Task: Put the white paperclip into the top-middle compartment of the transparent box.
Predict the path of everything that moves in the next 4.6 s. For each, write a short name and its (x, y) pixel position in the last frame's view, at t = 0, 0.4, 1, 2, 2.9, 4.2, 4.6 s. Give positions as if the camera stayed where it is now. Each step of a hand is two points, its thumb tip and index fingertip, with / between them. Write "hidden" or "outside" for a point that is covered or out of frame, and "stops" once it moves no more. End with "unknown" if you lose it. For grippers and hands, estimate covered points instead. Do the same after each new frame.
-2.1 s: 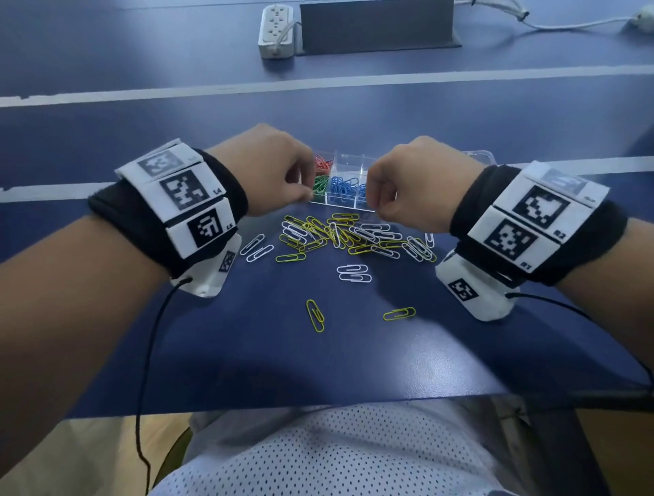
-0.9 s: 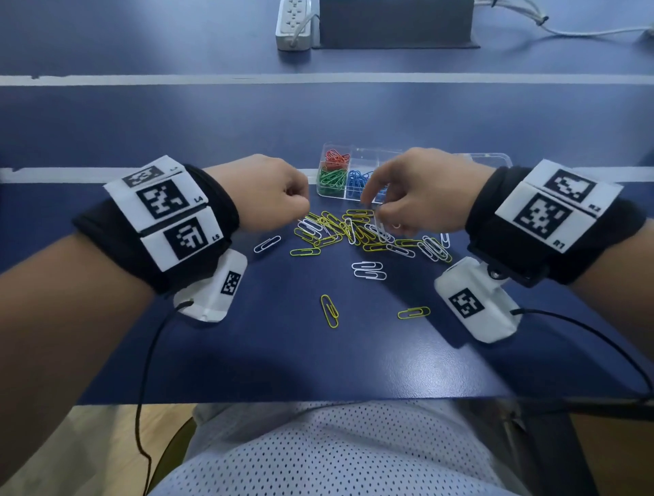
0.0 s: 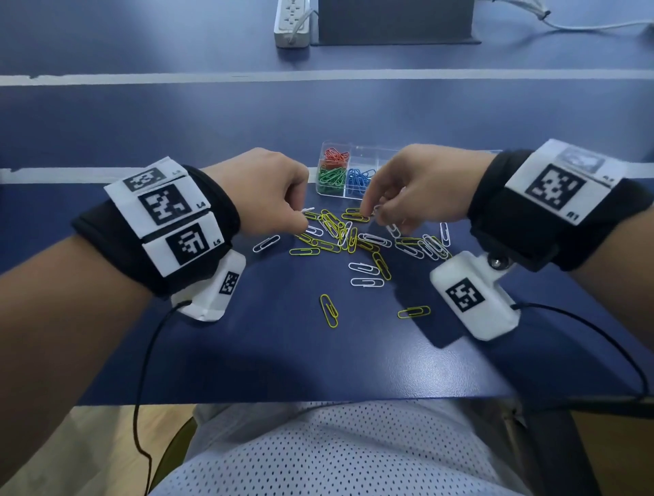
white paperclip: (266, 243) (266, 243) (266, 243) (266, 243) (247, 222) hidden hidden
left hand: (303, 218)/(296, 213) (303, 203)/(301, 218) (307, 223)/(309, 227) (254, 236)/(255, 225) (249, 235)/(244, 234) (380, 149)/(379, 148) (343, 202)/(344, 204)
right hand: (380, 215)/(362, 223) (377, 203)/(368, 220) (362, 234)/(373, 237) (263, 232)/(257, 226) (363, 142)/(361, 145) (428, 184)/(430, 187) (435, 226)/(438, 217)

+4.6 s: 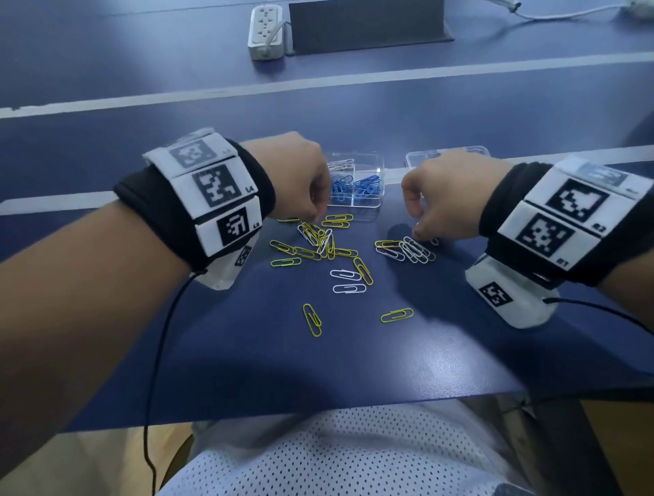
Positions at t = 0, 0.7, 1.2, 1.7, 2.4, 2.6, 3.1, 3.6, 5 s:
left hand: (320, 210)/(322, 211) (297, 224)/(294, 229) (300, 248)/(305, 233) (287, 226)/(302, 236) (305, 245)/(301, 244) (306, 241)/(301, 246) (337, 243)/(341, 250) (350, 266)/(349, 262) (324, 149)/(337, 143)
right hand: (414, 227)/(416, 218) (323, 221)/(321, 235) (335, 224)/(322, 231) (336, 223)/(322, 224) (380, 257)/(373, 254) (383, 243)/(367, 252) (384, 220)/(375, 217) (379, 253)/(385, 252) (357, 123)/(324, 126)

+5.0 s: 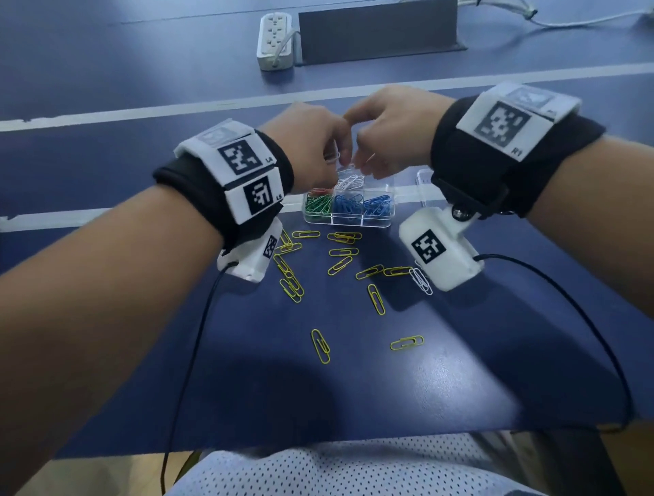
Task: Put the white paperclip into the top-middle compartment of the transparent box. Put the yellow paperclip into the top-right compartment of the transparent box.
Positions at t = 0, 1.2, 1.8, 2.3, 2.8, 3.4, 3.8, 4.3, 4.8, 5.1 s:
left hand: (333, 170)/(347, 163) (394, 229)/(401, 228) (419, 280)/(437, 269) (411, 242)/(407, 246) (346, 162)/(348, 163) (305, 193)/(298, 185) (293, 243)/(298, 227) (292, 252)/(285, 249) (290, 245)/(289, 242) (294, 244)/(283, 245)
right hand: (367, 144)/(334, 145) (422, 271)/(410, 261) (444, 244)/(445, 262) (413, 212)/(406, 226) (367, 148)/(352, 150) (357, 181)/(340, 188) (339, 233)/(337, 233) (340, 240)/(344, 245) (352, 228)/(342, 245) (329, 219)/(351, 232)

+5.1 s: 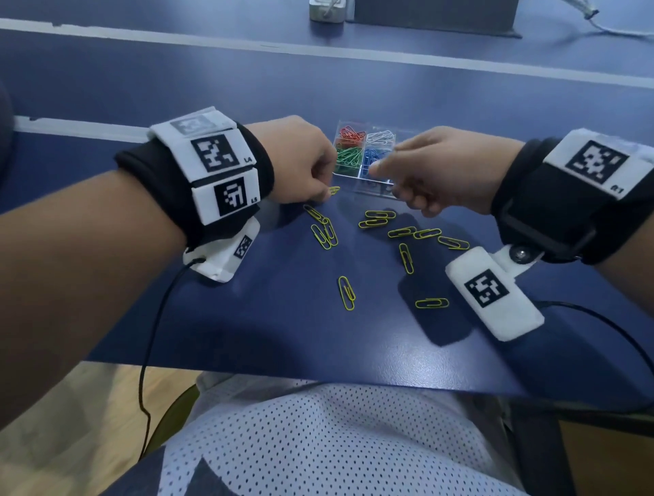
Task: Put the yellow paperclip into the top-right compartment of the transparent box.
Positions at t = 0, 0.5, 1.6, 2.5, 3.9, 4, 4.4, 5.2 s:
yellow paperclip: (333, 190) (335, 176) hidden hidden hidden hidden hidden hidden
left hand: (330, 192)/(319, 191) (326, 186)/(340, 179) (336, 192)/(326, 201) (326, 204)/(341, 208) (431, 110)/(459, 111) (430, 110)/(458, 113) (406, 110)/(429, 122) (365, 189)/(372, 186)
right hand: (373, 169)/(395, 185) (370, 203)/(371, 208) (379, 195)/(362, 209) (383, 193)/(363, 200) (443, 114)/(428, 95) (447, 118)/(430, 99) (450, 135)/(422, 122) (414, 241)/(397, 223)

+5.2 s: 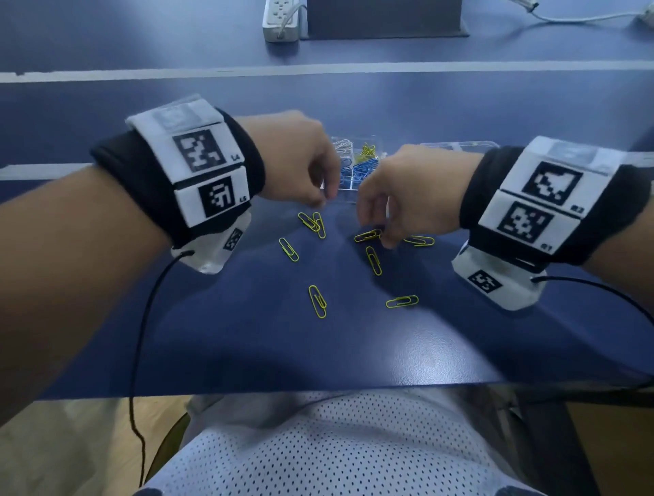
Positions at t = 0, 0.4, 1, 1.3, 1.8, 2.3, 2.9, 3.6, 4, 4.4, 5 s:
yellow paperclip: (318, 302) (318, 302) (318, 302) (318, 302) (318, 302) (318, 302) (318, 302) (318, 302) (318, 302) (320, 302) (351, 191)
yellow paperclip: (374, 261) (374, 261) (374, 261) (374, 261) (374, 261) (374, 261) (374, 261) (374, 261) (374, 261) (384, 276) hidden
yellow paperclip: (419, 240) (419, 240) (419, 240) (419, 240) (419, 240) (419, 240) (419, 240) (415, 240) (404, 232) (391, 259) hidden
yellow paperclip: (368, 235) (368, 235) (359, 236) (364, 227) (374, 223) hidden hidden hidden hidden hidden hidden
yellow paperclip: (289, 250) (289, 250) (289, 250) (289, 250) (295, 255) (298, 241) (332, 154) hidden hidden hidden hidden
left hand: (327, 198)/(335, 195) (313, 232)/(332, 213) (306, 236)/(293, 228) (302, 233)/(315, 217) (304, 255)/(295, 238) (299, 242)/(307, 244) (332, 159)/(343, 156) (374, 125)/(384, 122) (349, 240)/(355, 227) (324, 304)/(343, 291) (343, 185)/(348, 185)
right hand: (379, 243)/(362, 227) (365, 207)/(342, 221) (356, 239)/(342, 241) (359, 232)/(341, 237) (361, 244)/(356, 233) (372, 189)/(349, 197) (377, 114)/(355, 115) (411, 240)/(402, 223) (400, 230)/(384, 238) (380, 267)/(368, 277) (402, 295)/(386, 304)

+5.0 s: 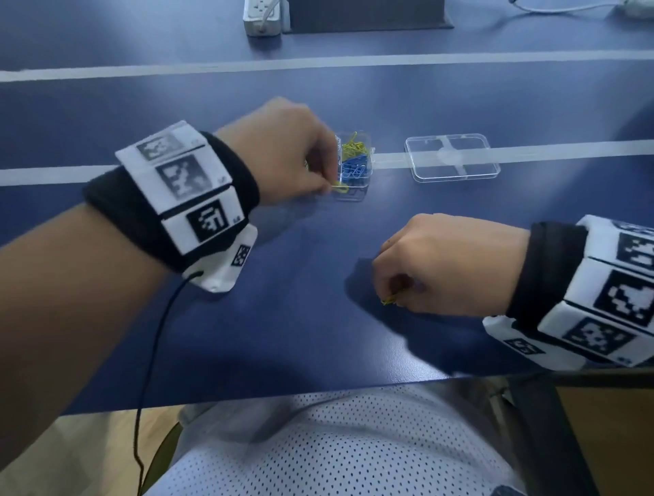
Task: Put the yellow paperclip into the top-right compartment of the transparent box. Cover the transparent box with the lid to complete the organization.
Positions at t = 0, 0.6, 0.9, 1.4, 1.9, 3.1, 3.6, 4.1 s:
clear plastic lid: (452, 157) (452, 157) (452, 157) (452, 157) (452, 157) (452, 157) (427, 120) (302, 138)
yellow paperclip: (389, 301) (373, 192) (365, 145) hidden hidden hidden hidden hidden
left hand: (330, 182)/(336, 182) (351, 123)/(351, 118) (313, 170)/(299, 121) (292, 192)/(292, 132) (292, 190)/(292, 137) (295, 192)/(290, 140) (289, 193)/(285, 139) (289, 192)/(283, 139)
right hand: (394, 291)/(378, 301) (401, 252)/(385, 257) (370, 141)/(361, 140) (355, 118)/(344, 121) (345, 138)/(343, 150) (400, 130)/(383, 118) (441, 167)/(428, 119) (330, 177)/(319, 130)

